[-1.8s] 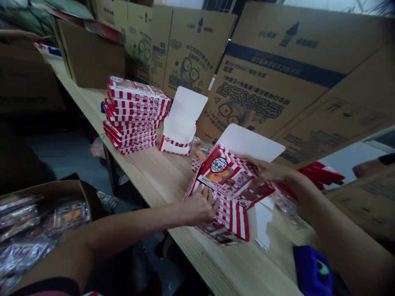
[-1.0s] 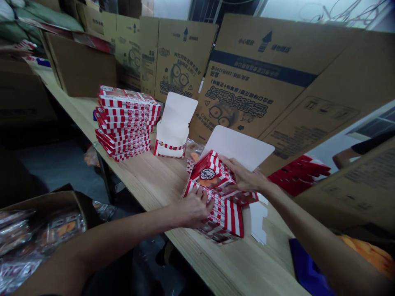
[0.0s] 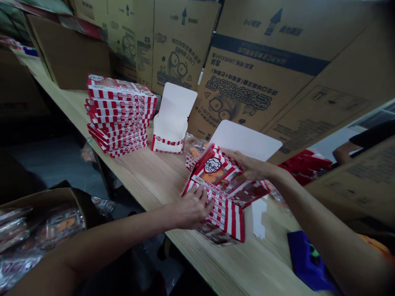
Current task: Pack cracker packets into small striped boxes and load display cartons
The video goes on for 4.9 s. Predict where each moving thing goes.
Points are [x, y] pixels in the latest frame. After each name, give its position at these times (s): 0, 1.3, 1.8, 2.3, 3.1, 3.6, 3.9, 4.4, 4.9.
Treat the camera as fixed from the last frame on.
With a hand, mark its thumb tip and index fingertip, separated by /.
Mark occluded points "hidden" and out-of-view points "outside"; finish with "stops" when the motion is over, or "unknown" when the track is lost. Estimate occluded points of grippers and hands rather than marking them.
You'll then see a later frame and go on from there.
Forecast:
red-and-white striped display carton: [223, 204] [214, 197] [214, 197] [215, 198] [215, 205] [211, 212] [211, 212] [213, 214] [212, 208]
bunch of small striped cracker boxes: [227, 176] [218, 185] [220, 186] [220, 186] [220, 186] hidden hidden hidden hidden
left hand: [206, 222]/[211, 201] [208, 197]/[206, 174] [189, 151]/[194, 150] [204, 175]/[200, 165] [197, 183]/[202, 168] [199, 190]/[198, 175] [204, 208]/[207, 198] [202, 239]/[210, 206] [202, 233]/[209, 210]
right hand: [229, 183]/[216, 149] [207, 180]/[219, 174] [266, 192]/[260, 178] [238, 193]/[241, 186] [236, 199]/[239, 189] [231, 206]/[233, 191] [221, 218]/[212, 202] [219, 249]/[214, 206] [215, 239]/[212, 211]

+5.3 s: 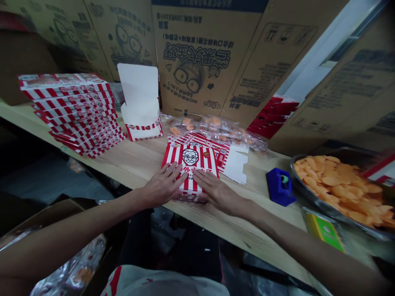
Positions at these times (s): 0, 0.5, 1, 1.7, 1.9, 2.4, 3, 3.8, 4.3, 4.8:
left hand: [180, 191]/[187, 176] [181, 189]/[186, 177] [180, 186]/[184, 177] [177, 194]/[185, 178] [176, 192]/[183, 178] [174, 189]/[184, 180] [168, 191]/[173, 172] [164, 190]/[161, 174] [176, 194]/[165, 175] [173, 195]/[155, 172]
right hand: [200, 194]/[190, 177] [205, 194]/[193, 181] [207, 192]/[195, 179] [205, 198]/[197, 181] [205, 196]/[197, 180] [207, 192]/[197, 181] [193, 190]/[192, 188] [176, 186]/[169, 184] [171, 186]/[162, 187] [170, 192]/[161, 187]

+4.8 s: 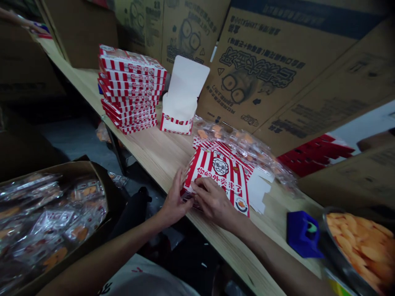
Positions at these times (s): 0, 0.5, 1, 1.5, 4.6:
left hand: [193, 197]/[184, 168] [191, 192]/[205, 183] [207, 201]/[212, 188] [222, 206]/[230, 200] [206, 198]/[208, 198]
right hand: [195, 194]/[187, 185] [221, 206]/[217, 199] [240, 217]/[251, 205] [244, 216]/[244, 210] [214, 200]/[213, 201]

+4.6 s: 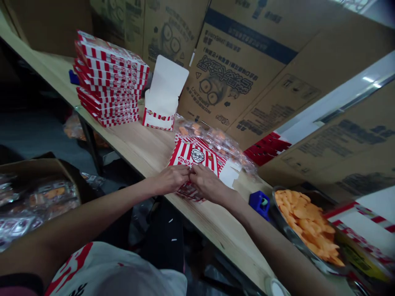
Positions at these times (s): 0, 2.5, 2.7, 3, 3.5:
right hand: [192, 181]/[192, 183] [201, 146]/[202, 153] [201, 145]/[200, 152] stops

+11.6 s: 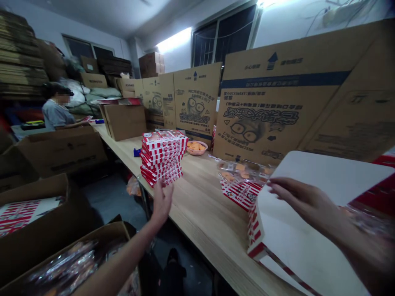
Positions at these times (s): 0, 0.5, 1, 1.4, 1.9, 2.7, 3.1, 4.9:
bunch of small striped cracker boxes: [164, 145] [165, 143] [165, 141] [193, 187] [201, 211] [198, 212] [192, 206] hidden
left hand: [169, 185]/[165, 179] [150, 138]/[151, 144] [150, 138]/[152, 140] [172, 196]/[170, 163] [181, 217]/[186, 196] [182, 220]/[185, 195] [182, 213]/[180, 195] [231, 245]/[246, 262]
right hand: [272, 188]/[267, 185] [180, 128]/[180, 139] [181, 131]/[181, 138] [207, 207]/[210, 188] [213, 237]/[219, 200] [208, 232]/[197, 190] [207, 219]/[200, 184] unknown

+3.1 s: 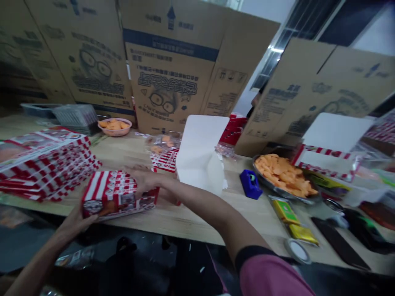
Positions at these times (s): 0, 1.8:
left hand: [105, 209]/[98, 190] [163, 206]/[176, 210]

